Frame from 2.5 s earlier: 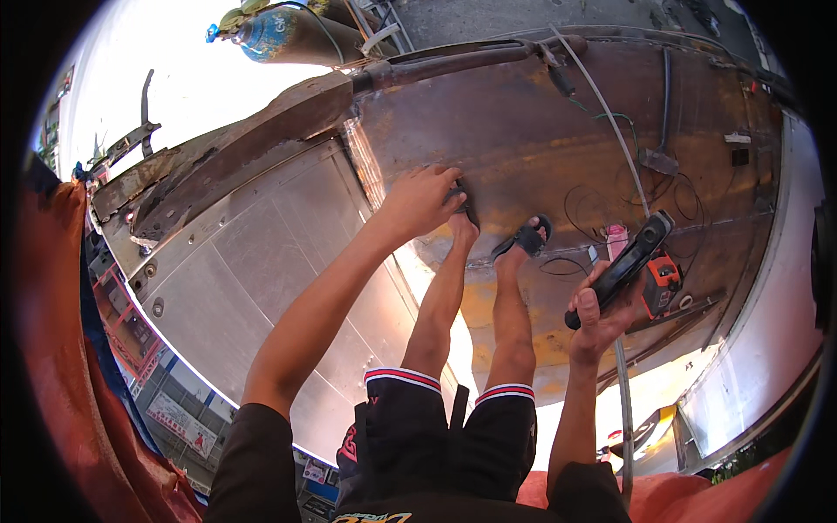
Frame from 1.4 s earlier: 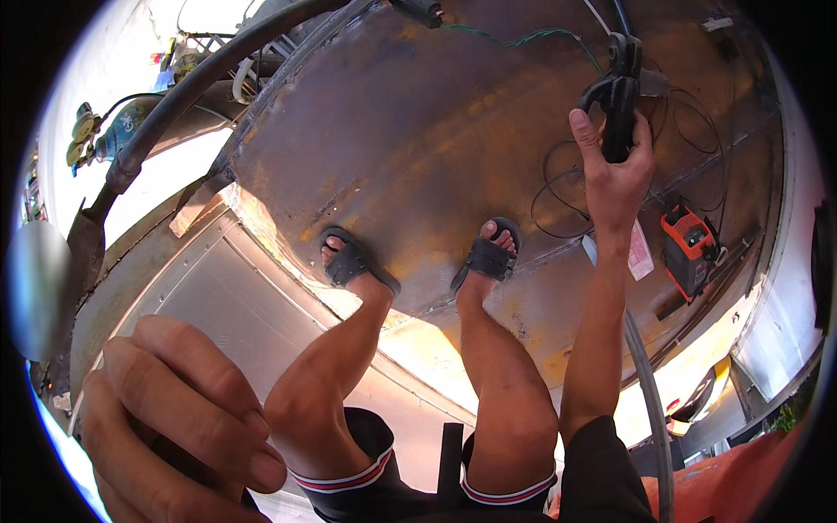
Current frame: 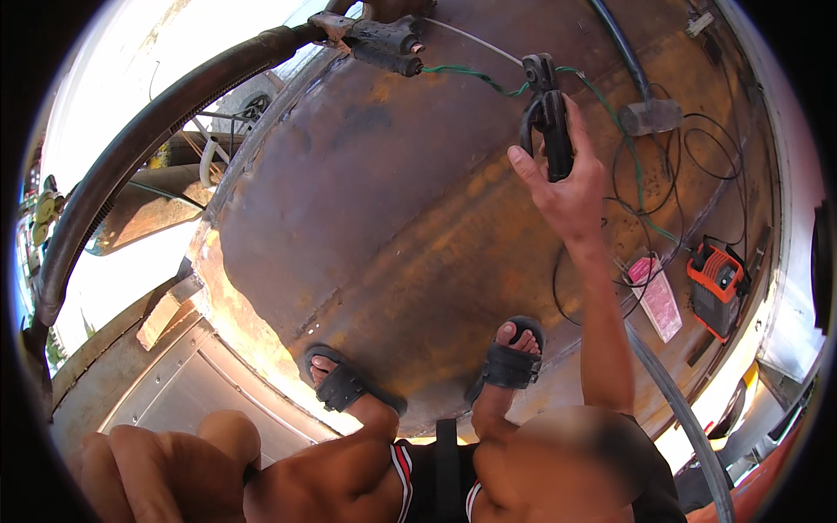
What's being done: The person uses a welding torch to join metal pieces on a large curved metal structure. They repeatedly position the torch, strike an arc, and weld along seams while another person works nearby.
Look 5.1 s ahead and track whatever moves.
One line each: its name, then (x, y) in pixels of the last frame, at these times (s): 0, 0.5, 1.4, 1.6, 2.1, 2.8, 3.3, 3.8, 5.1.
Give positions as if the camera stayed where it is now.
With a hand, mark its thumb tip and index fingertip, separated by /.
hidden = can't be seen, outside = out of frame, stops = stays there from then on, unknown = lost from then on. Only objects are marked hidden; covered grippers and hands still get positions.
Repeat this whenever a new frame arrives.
black electrode holder with welding rod: (549, 118) (550, 107) (535, 144) (534, 129) (535, 134) (544, 121) (548, 116) (548, 116) (565, 113)
right hand: (510, 152)/(556, 101) (519, 135)/(558, 95) (526, 137)/(518, 141) (506, 141)/(526, 123) (516, 134)/(514, 127) (517, 139)/(531, 114) (526, 127)/(530, 114) (520, 134)/(533, 109) (538, 138)/(550, 105)

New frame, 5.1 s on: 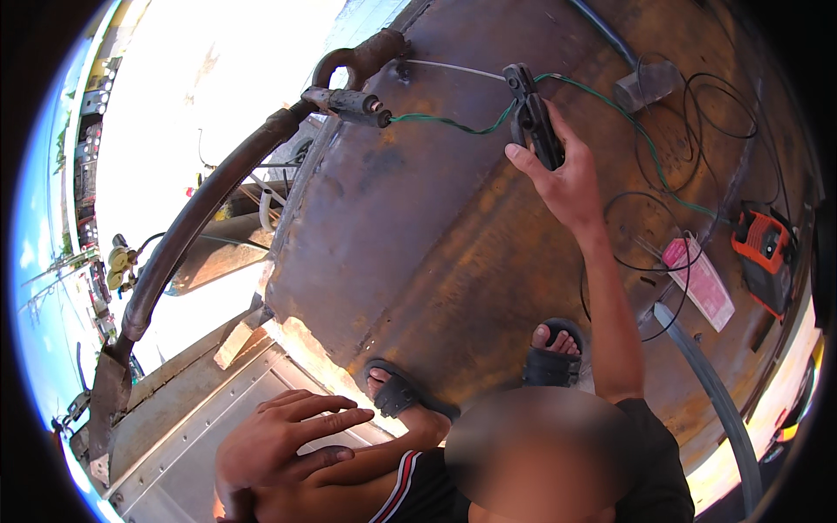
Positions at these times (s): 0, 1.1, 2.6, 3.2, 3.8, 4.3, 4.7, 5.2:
black electrode holder with welding rod: (534, 115) (535, 115) (516, 125) (516, 116) (538, 124) (518, 116) stops
right hand: (509, 148)/(523, 110) (508, 150)/(538, 96) (484, 155)/(506, 114) (485, 141)/(498, 114) (508, 143)/(521, 123) (487, 137)/(505, 112) (488, 138)/(504, 114) (484, 138)/(499, 117)

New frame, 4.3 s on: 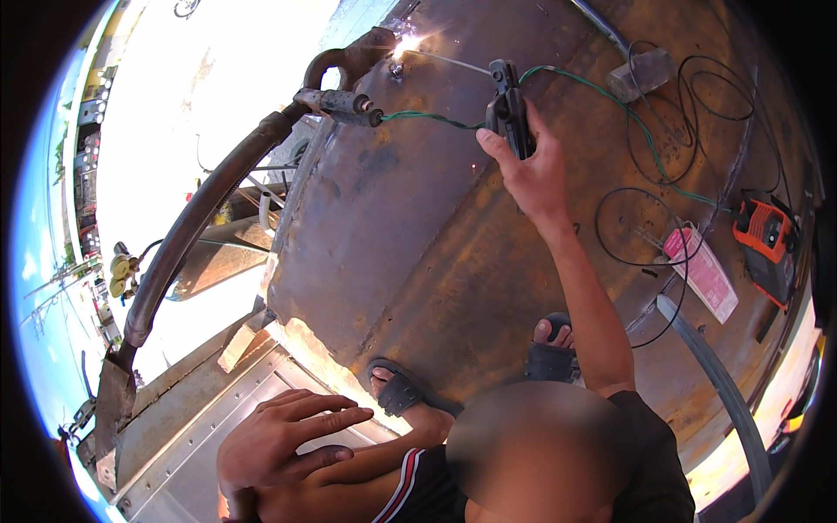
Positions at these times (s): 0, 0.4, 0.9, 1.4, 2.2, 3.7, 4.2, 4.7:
black electrode holder with welding rod: (510, 110) (508, 111) (505, 110) (505, 109) (504, 108) (566, 121) (530, 125) (484, 130)
right hand: (480, 132)/(497, 106) (480, 133)/(496, 108) (477, 133)/(492, 112) (477, 131)/(491, 109) (476, 131)/(490, 112) (548, 143)/(553, 116) (544, 147)/(535, 97) (517, 144)/(484, 109)

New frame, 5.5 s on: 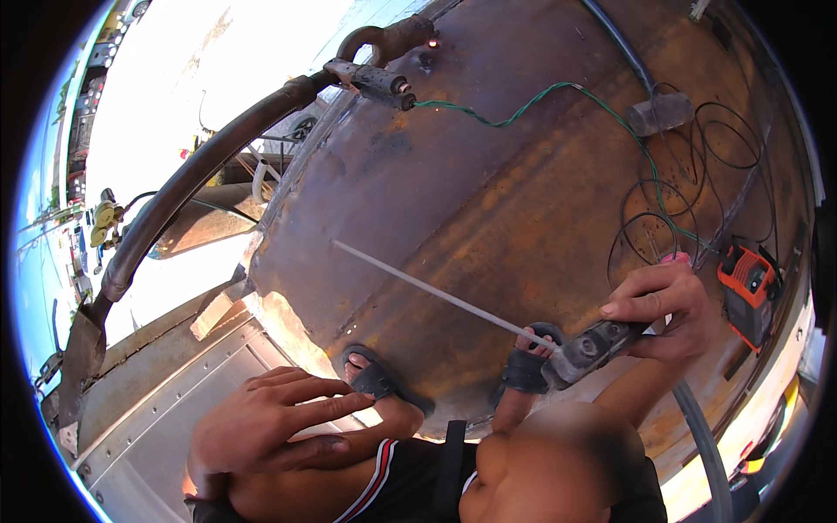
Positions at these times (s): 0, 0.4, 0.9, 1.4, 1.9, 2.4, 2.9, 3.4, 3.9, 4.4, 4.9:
black electrode holder with welding rod: (599, 344) (469, 182) (477, 153) (476, 150) (475, 148) (474, 147) stops
right hand: (607, 336)/(588, 286) (502, 202)/(474, 166) (504, 173)/(483, 138) (501, 171)/(481, 138) (501, 168)/(481, 134) (497, 168)/(481, 137) stops

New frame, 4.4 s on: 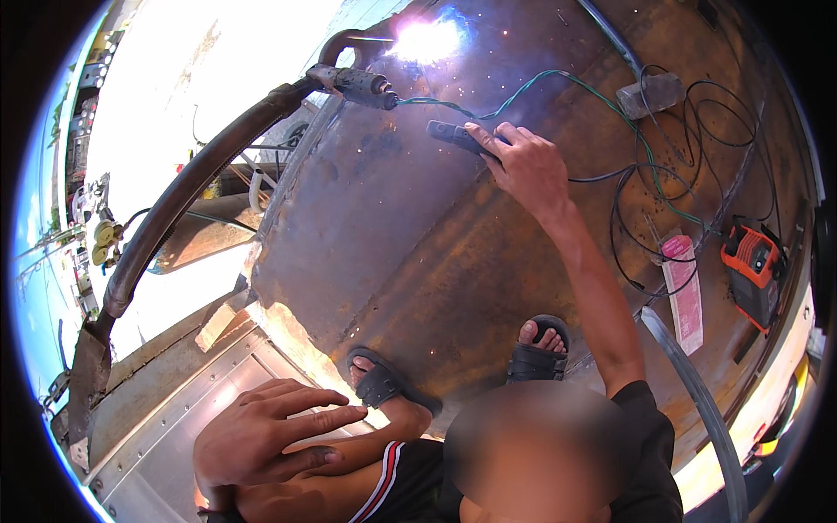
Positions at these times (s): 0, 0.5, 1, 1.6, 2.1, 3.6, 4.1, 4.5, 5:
black electrode holder with welding rod: (463, 137) (462, 136) (448, 194) (480, 321) (699, 182) outside outside outside outside
left hand: (343, 459)/(362, 410) (342, 459)/(362, 409) (341, 466)/(360, 418) (191, 223)/(147, 162) (221, 189)/(226, 174) (196, 280)/(194, 229) (195, 218)/(203, 184) unknown
right hand: (488, 155)/(469, 125) (488, 154)/(469, 125) (481, 209)/(452, 181) (507, 328)/(481, 304) (664, 215)/(716, 145) outside outside outside outside

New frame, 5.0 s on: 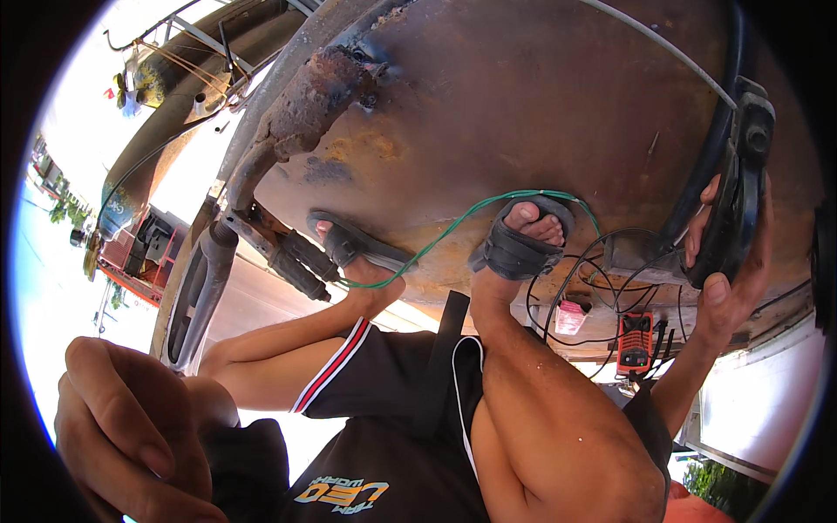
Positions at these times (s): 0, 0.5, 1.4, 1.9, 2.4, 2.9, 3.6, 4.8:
black electrode holder with welding rod: (736, 183) (706, 166) (637, 135) (622, 128) (617, 132) (611, 134) (623, 138) (587, 157)
right hand: (714, 281)/(746, 157) (689, 275)/(726, 149) (622, 241)/(665, 95) (610, 237)/(648, 92) (606, 242)/(645, 101) (607, 245)/(639, 110) (615, 252)/(651, 108) (599, 256)/(627, 133)

